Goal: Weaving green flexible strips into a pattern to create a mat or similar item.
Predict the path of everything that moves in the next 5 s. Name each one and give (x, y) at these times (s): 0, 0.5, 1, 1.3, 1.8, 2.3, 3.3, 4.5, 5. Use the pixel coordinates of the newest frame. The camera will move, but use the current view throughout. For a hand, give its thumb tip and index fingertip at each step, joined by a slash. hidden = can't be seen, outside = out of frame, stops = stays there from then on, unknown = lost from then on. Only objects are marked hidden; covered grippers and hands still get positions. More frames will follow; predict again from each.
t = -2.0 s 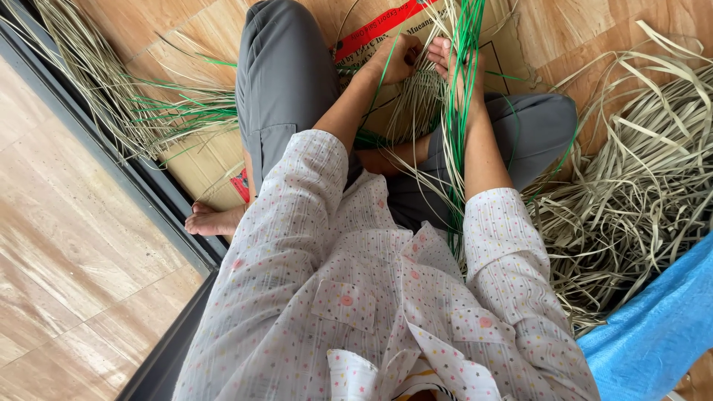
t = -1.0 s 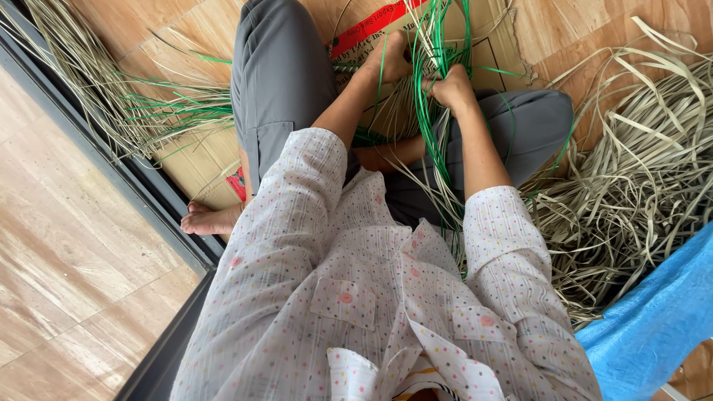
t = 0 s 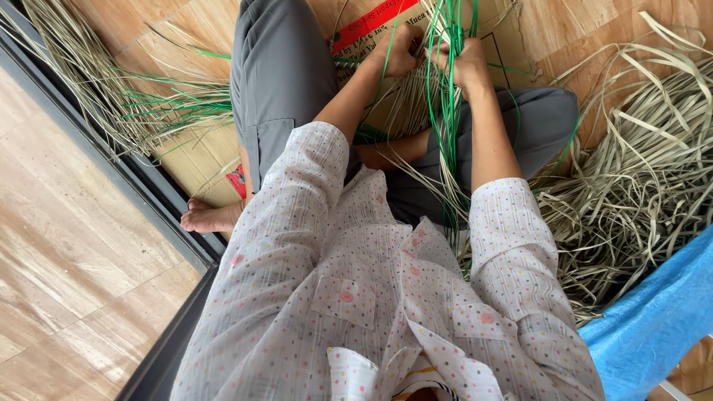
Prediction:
long green strip: (390, 50) (383, 54) (378, 52) (379, 50) (376, 48) (375, 48) (371, 51) (368, 53) (376, 57)
left hand: (416, 60)/(415, 51) (407, 51)/(404, 51) (423, 62)/(417, 51) (415, 61)/(415, 47) (416, 50)/(402, 49) (417, 49)/(414, 45) (430, 57)/(427, 54) (419, 46)/(409, 45) (393, 45)/(399, 44)
right hand: (428, 53)/(447, 56) (422, 71)/(434, 71) (427, 57)/(442, 61) (426, 50)/(434, 54) (435, 34)/(427, 48) (432, 52)/(436, 53) (422, 59)/(433, 62) (430, 43)/(437, 55) (420, 63)/(438, 68)

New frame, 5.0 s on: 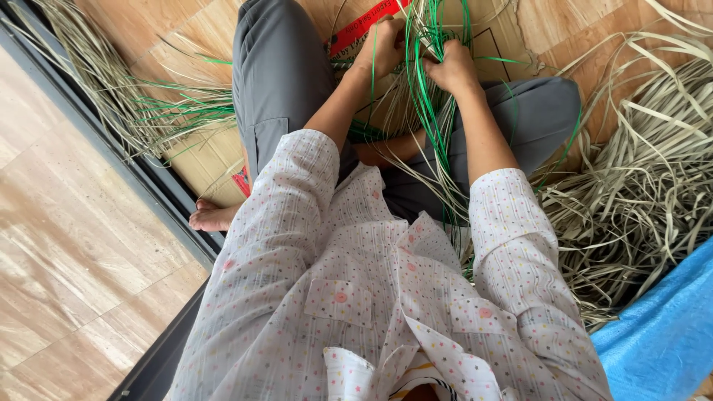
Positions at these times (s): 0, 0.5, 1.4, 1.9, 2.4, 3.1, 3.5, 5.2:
green and beige strip weaving: (421, 61) (419, 54) (413, 56) (414, 55) (420, 62) (431, 66) (433, 68) (444, 71)
long green strip: (374, 56) (386, 61) (385, 51) (375, 40) outside outside stops
left hand: (393, 45)/(398, 42) (385, 55)/(390, 51) (397, 67)/(390, 63) (407, 17)/(389, 32) outside (439, 48)/(453, 42) (444, 12)/(457, 11) unknown
right hand: (421, 61)/(439, 65) (418, 62)/(433, 66) (411, 61)/(423, 65) (419, 51)/(432, 62) (422, 34)/(430, 47) (426, 63)/(423, 76) (461, 69)/(431, 82) (447, 284)/(463, 249)

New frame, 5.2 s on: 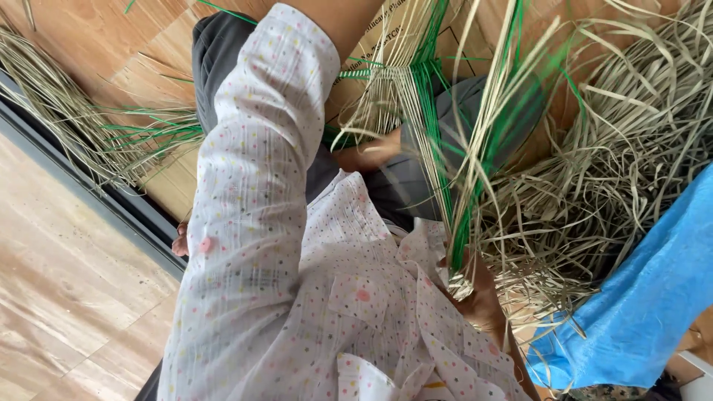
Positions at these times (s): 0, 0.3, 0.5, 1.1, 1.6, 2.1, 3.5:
right hand: (436, 282)/(448, 246) (444, 327)/(444, 298) (458, 352)/(451, 326) (474, 137)/(493, 112) (431, 106)/(433, 99) (497, 198)/(507, 198) (442, 66)/(433, 69)

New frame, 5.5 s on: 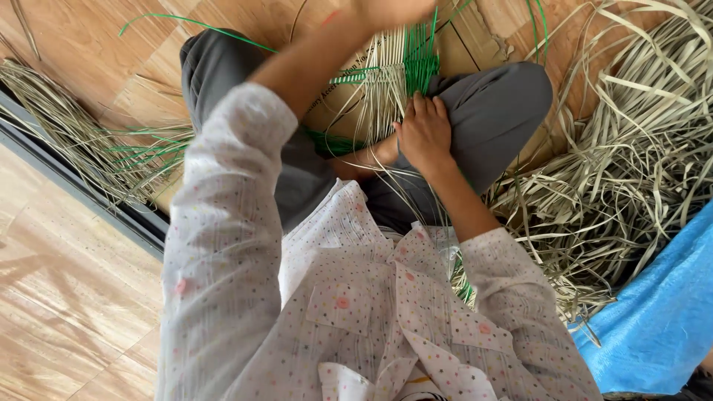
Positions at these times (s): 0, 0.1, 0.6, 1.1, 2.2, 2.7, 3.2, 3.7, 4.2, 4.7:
green and beige strip weaving: (401, 74) (402, 79) (404, 72) (394, 76) (390, 67) (387, 65) (390, 59) (386, 55) (384, 55) (381, 62)
long green strip: (206, 25) (206, 25) (206, 25) (206, 25) (206, 25) (230, 65) (459, 26) (465, 31) (478, 87) (489, 81)
left hand: (426, 47)/(443, 17) (420, 67)/(441, 41) (425, 114)/(442, 89) (419, 121)/(425, 103) (369, 64)/(370, 46) (343, 54)/(354, 45) outside/(352, 23) (374, 49)/(361, 53) (358, 60)/(360, 59) (357, 72)/(357, 57)
right hand: (390, 123)/(408, 99) (399, 124)/(407, 108) (402, 197)/(403, 178) (388, 69)/(382, 70) (381, 66)/(379, 60) (381, 59)/(372, 52) (390, 41)/(388, 43) (378, 60)/(370, 49) (377, 50)/(375, 50) (376, 52)/(373, 52)

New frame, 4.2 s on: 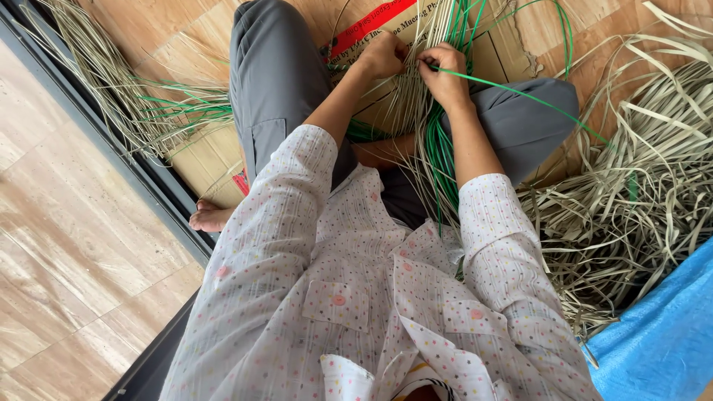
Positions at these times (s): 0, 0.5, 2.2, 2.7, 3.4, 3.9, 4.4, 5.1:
green and beige strip weaving: (423, 67) (419, 73) (422, 75) (424, 77) (437, 73) (434, 76) stops
long green strip: (524, 95) (531, 95) (528, 87) (533, 83) (560, 11) (573, 31) stops
left hand: (397, 68)/(399, 67) (393, 79)/(396, 65) (414, 52)/(404, 54) unknown
right hand: (419, 60)/(416, 60) (416, 62)/(414, 62) (423, 57)/(425, 55) (427, 61)/(426, 62) (461, 26)/(447, 34) (430, 67)/(433, 51) (431, 74)/(429, 77) (425, 76)/(424, 72)

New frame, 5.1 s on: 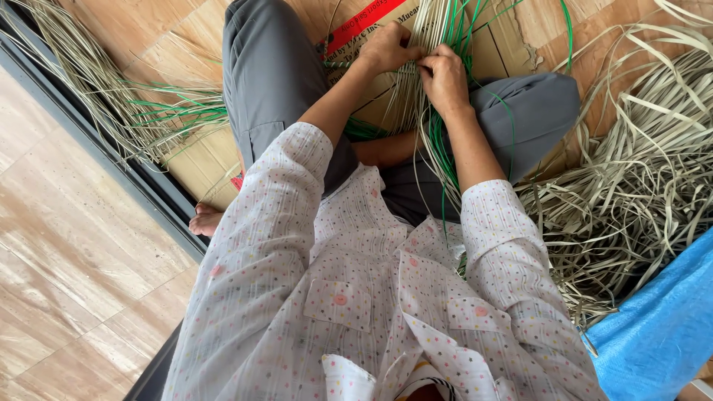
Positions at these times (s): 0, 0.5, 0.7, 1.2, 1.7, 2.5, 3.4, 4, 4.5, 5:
left hand: (422, 51)/(399, 53) (410, 53)/(399, 51) (409, 53)/(398, 51) (410, 56)/(395, 54) (414, 54)/(394, 51) (408, 58)/(400, 56) (408, 58)/(398, 57) (408, 47)/(403, 54) (403, 58)/(395, 56) (408, 45)/(398, 49)
right hand: (417, 66)/(416, 61) (425, 67)/(414, 55) (420, 65)/(411, 53) (416, 59)/(417, 53) (407, 87)/(409, 90) (420, 55)/(419, 41) (413, 56)/(419, 50) (412, 54)/(411, 51) (411, 50)/(411, 47) (409, 59)/(411, 55)

